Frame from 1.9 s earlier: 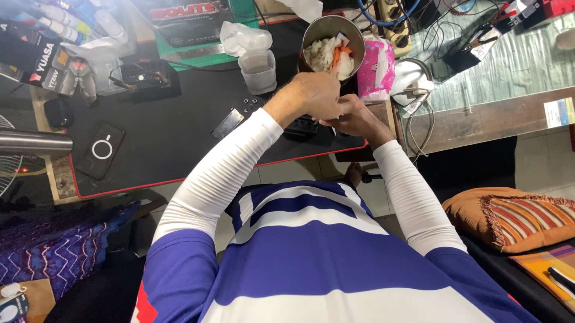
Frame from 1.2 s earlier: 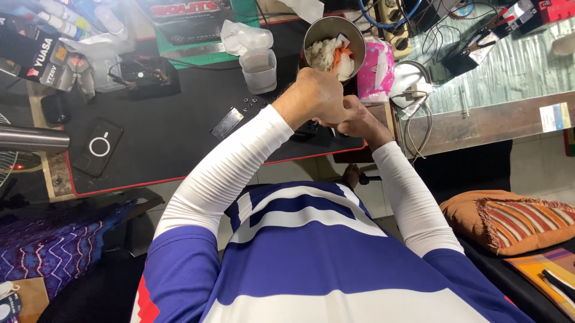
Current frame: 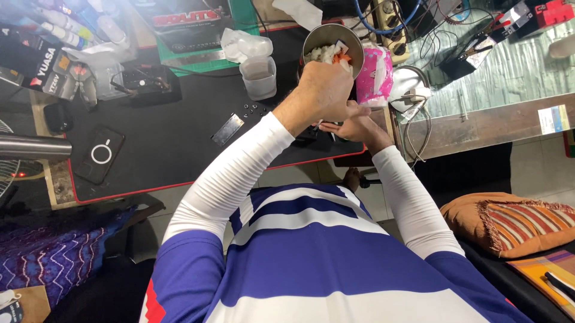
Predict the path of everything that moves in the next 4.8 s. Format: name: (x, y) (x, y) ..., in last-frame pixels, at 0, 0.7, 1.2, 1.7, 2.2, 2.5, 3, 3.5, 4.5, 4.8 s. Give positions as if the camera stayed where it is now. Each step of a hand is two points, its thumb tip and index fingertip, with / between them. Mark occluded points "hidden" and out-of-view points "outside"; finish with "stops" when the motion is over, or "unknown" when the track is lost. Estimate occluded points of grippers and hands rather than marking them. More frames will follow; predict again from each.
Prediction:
thin clear plastic syringe: (329, 125) (328, 123) (324, 122) (332, 116) (340, 114) (337, 106) (336, 91) (334, 88) (338, 92) (334, 98)
left hand: (355, 110)/(339, 90) (375, 92)/(339, 88) (280, 93)/(298, 101) (341, 133)/(332, 90) (352, 144)/(342, 80) (349, 124)/(336, 79) (347, 100)/(336, 74) (341, 86)/(335, 69) (339, 105)/(343, 105) (337, 88)/(339, 87)
right hand: (319, 124)/(329, 120) (322, 126)/(326, 106) (318, 131)/(311, 119) (333, 105)/(322, 104) (346, 98)/(332, 96) (338, 101)/(332, 92) (335, 90)/(332, 87) (338, 77)/(331, 81) (340, 80)/(331, 79) (333, 83)/(333, 83)

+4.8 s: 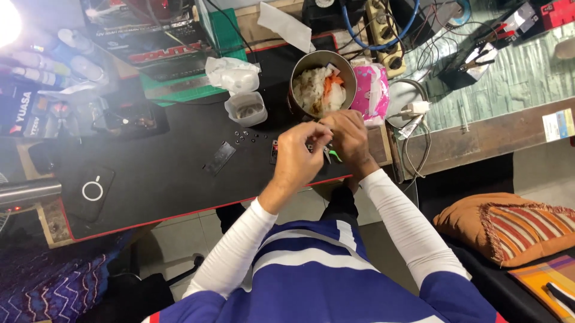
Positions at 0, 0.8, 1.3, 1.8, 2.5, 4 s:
thin clear plastic syringe: (325, 144) (333, 135) (332, 131) (329, 132) (327, 127) (335, 129)
right hand: (324, 127)/(324, 124) (327, 128)/(327, 122) (328, 121)/(331, 118) (324, 129)/(321, 127) (321, 122)/(320, 120) (333, 119)/(337, 120)

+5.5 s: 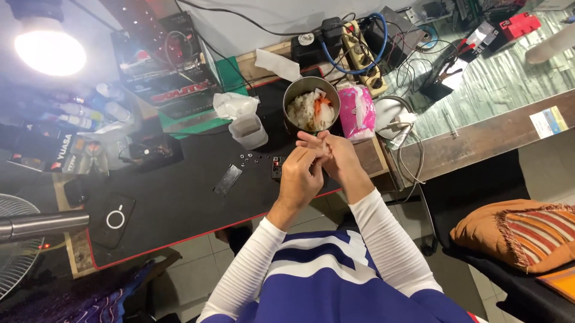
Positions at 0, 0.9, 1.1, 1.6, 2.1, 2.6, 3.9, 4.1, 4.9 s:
thin clear plastic syringe: (323, 146) (319, 146) (312, 136) (319, 183) (317, 196) (312, 182) (303, 160) (302, 159) (305, 165)
left hand: (322, 154)/(323, 156) (327, 155)/(329, 156) (318, 151)/(319, 151) (293, 186)/(295, 176) (310, 187)/(314, 179) (309, 180)/(315, 174) (308, 172)/(298, 160) (303, 173)/(295, 161) (306, 168)/(306, 165)
right hand: (327, 132)/(322, 139) (317, 127)/(318, 127) (305, 129)/(300, 134) (317, 180)/(317, 191) (312, 190)/(315, 201) (310, 187)/(308, 186) (305, 161)/(307, 162) (306, 160)/(306, 159) (303, 153)/(300, 163)

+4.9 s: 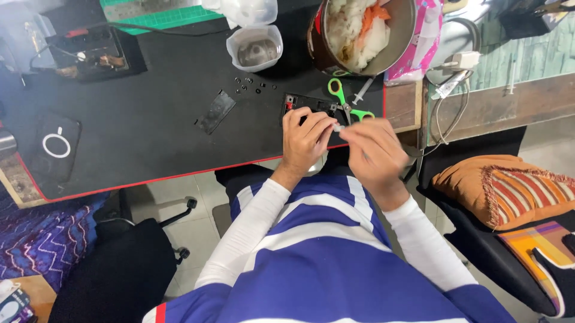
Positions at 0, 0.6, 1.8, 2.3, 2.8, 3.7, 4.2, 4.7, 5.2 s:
thin clear plastic syringe: (339, 128) (345, 130) (347, 133) (342, 132) (342, 132) (345, 132) (349, 136) (345, 133) (345, 131)
right hand: (350, 122)/(341, 135) (350, 132)/(367, 153) (360, 126)/(359, 153) (349, 125)/(354, 146) (355, 126)/(363, 151) (350, 127)/(361, 143) (360, 128)/(366, 151) (364, 134)/(361, 151) (352, 134)/(353, 145)

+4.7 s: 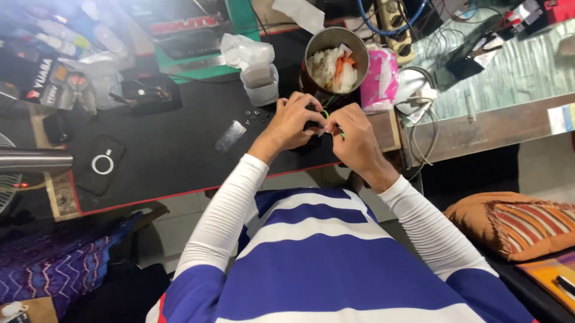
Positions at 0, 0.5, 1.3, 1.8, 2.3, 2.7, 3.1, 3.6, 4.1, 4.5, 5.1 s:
thin clear plastic syringe: (324, 130) (324, 128) (322, 129) (326, 127) (323, 130) (327, 130) (328, 128) (328, 130) (333, 128) (338, 126) (340, 110)
left hand: (318, 133)/(319, 129) (318, 133)/(319, 129) (319, 131)/(319, 129) (320, 133)/(320, 131) (318, 133)/(320, 131) (319, 133)/(321, 132) (321, 131)/(322, 130) (328, 131)/(326, 129) (329, 131)/(328, 127) (334, 137)/(332, 144) (338, 148)/(342, 146)
right hand: (336, 124)/(333, 133) (327, 125)/(327, 129) (325, 128)/(328, 127) (328, 127)/(330, 125) (325, 124)/(330, 127) (330, 121)/(345, 109) (325, 142)/(329, 126) (323, 132)/(320, 136) (327, 134)/(322, 135) (336, 139)/(346, 115) (343, 99)/(335, 107)

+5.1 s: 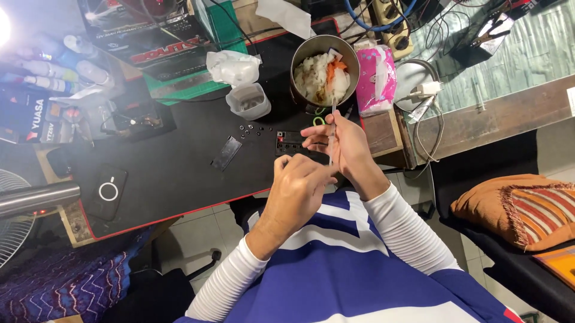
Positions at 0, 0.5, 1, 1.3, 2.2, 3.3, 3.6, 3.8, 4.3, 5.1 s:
thin clear plastic syringe: (333, 130) (327, 128) (322, 126) (330, 121) (331, 112) (334, 125) (335, 120) (329, 109) (335, 123) (331, 112)
left hand: (331, 176)/(335, 174) (332, 160)/(328, 163) (324, 148)/(325, 150) (328, 139)/(330, 140) (326, 129)/(331, 126) (329, 149)/(335, 148) (330, 149)/(337, 150) (322, 142)/(329, 142) (329, 148)/(336, 148) (341, 136)/(339, 123)
right hand: (338, 112)/(329, 122) (330, 116)/(323, 123) (324, 113)/(316, 121) (331, 111)/(324, 116) (334, 109)/(327, 113) (332, 109)/(330, 116) (331, 107)/(326, 115) (327, 110)/(324, 122) (327, 111)/(332, 119) (341, 110)/(334, 113)

